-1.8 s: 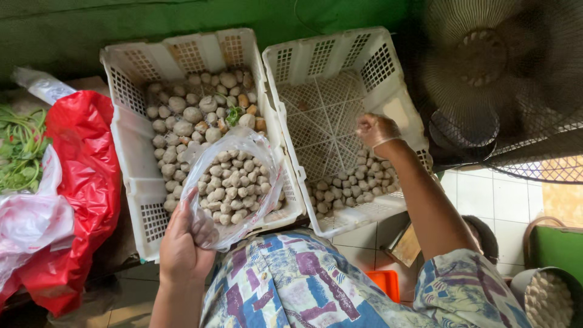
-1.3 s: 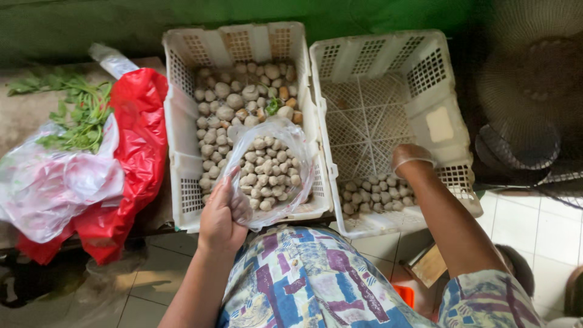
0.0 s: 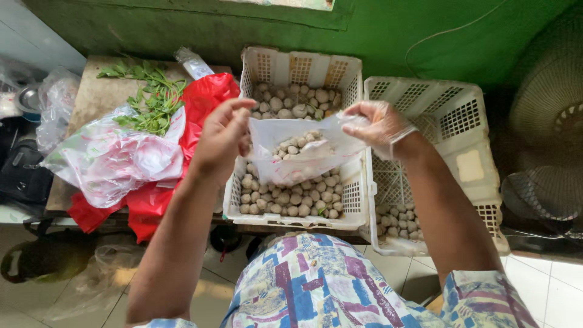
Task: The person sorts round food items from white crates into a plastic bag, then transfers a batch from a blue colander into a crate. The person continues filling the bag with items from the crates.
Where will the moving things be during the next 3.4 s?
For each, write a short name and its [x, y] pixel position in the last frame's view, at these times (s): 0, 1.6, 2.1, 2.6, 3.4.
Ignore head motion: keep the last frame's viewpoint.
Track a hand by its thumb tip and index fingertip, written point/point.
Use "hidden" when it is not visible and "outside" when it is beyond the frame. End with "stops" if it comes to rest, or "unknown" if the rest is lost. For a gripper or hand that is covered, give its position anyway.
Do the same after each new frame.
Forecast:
clear plastic bag of meatballs: [299, 152] [288, 165] [291, 163] [294, 163] [308, 155]
right hand: [347, 130]/[345, 121] [318, 179]/[321, 169] [329, 185]/[334, 168] [298, 189]/[299, 187] [349, 126]/[343, 99]

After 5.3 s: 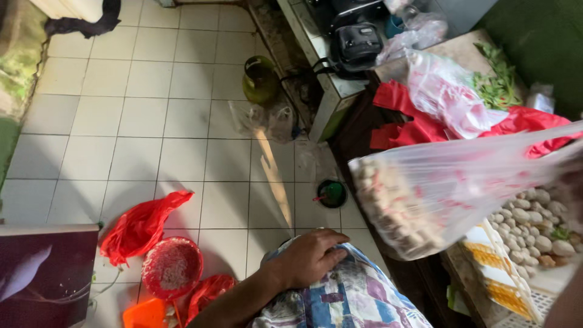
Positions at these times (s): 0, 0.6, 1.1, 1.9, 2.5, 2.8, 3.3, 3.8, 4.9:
clear plastic bag of meatballs: hidden [301, 185] [280, 170] [274, 172] [276, 173] [279, 164] [279, 160] [279, 160] hidden
left hand: [344, 254]/[347, 241] [266, 239]/[270, 224] [278, 147]/[273, 133] [246, 124]/[253, 128] [264, 127]/[264, 136] [268, 114]/[260, 119] [266, 148]/[270, 156] [311, 149]/[312, 154] [468, 241]/[473, 236]

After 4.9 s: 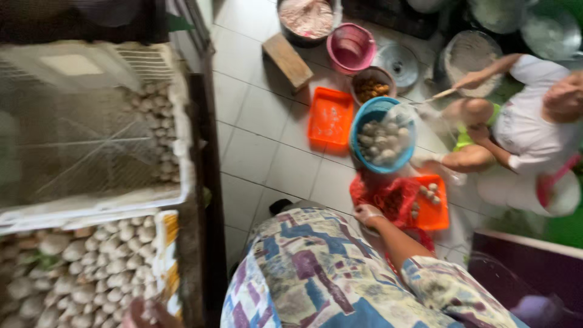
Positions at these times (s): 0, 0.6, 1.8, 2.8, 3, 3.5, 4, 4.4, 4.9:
handful of large meatballs: hidden hidden hidden [48, 259] [31, 269] [49, 174] [30, 171] [101, 108] [48, 261]
left hand: [151, 295]/[140, 298] [155, 294]/[156, 307] outside outside outside outside outside outside outside
right hand: [346, 212]/[348, 207] [228, 172]/[224, 166] [116, 281]/[93, 261] [57, 277]/[17, 271] [22, 283]/[2, 270] [7, 171]/[17, 178] outside [70, 105]/[69, 103] [25, 258]/[25, 281]

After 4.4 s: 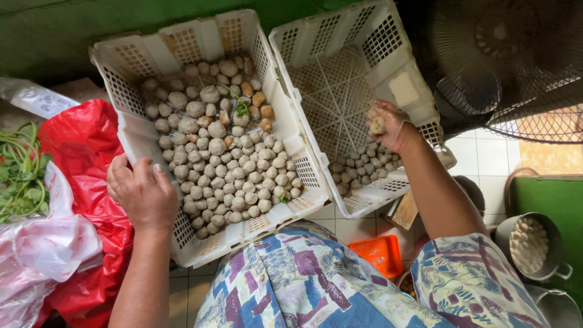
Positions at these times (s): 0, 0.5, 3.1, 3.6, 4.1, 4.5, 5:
handful of large meatballs: [375, 121] [288, 153] hidden hidden hidden hidden hidden
right hand: [375, 103]/[371, 97] [292, 141]/[263, 139] outside outside [387, 263]/[398, 252] [344, 188]/[338, 163] [345, 208]/[342, 194]

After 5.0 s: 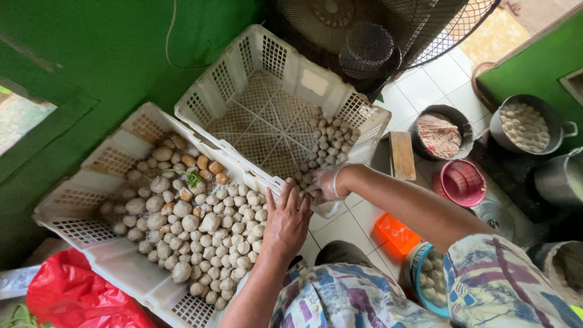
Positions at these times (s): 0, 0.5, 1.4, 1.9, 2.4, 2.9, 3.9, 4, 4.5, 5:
left hand: [308, 212]/[306, 195] [316, 221]/[302, 198] [326, 224]/[304, 198] [335, 222]/[311, 205] [327, 213]/[303, 197] [311, 220]/[298, 199] [322, 223]/[314, 203] [341, 226]/[335, 206] [424, 263]/[417, 254] [415, 255]/[407, 247]
right hand: [327, 206]/[319, 195] [305, 133]/[285, 113] [257, 174]/[255, 166] [321, 148]/[318, 131] [331, 162]/[327, 158] [286, 178]/[286, 168] outside outside [452, 323]/[449, 323] [440, 322]/[441, 324]

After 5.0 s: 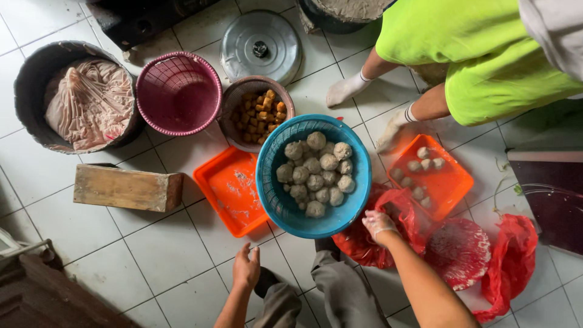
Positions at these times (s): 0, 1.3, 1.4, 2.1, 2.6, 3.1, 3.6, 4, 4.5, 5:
blue plastic colander: [313, 176] [323, 207] [326, 215] [337, 289] outside hidden hidden hidden hidden hidden
batch of large grey meatballs: [316, 174] [329, 200] [332, 207] [340, 264] outside outside outside outside outside outside
left hand: [258, 241]/[249, 236] [242, 207]/[258, 214] [241, 218]/[258, 223] [200, 314]/[228, 305] outside unknown
right hand: [356, 214]/[359, 206] [395, 182]/[387, 198] [400, 189]/[392, 208] [442, 244]/[428, 255] outside/[324, 296] unknown

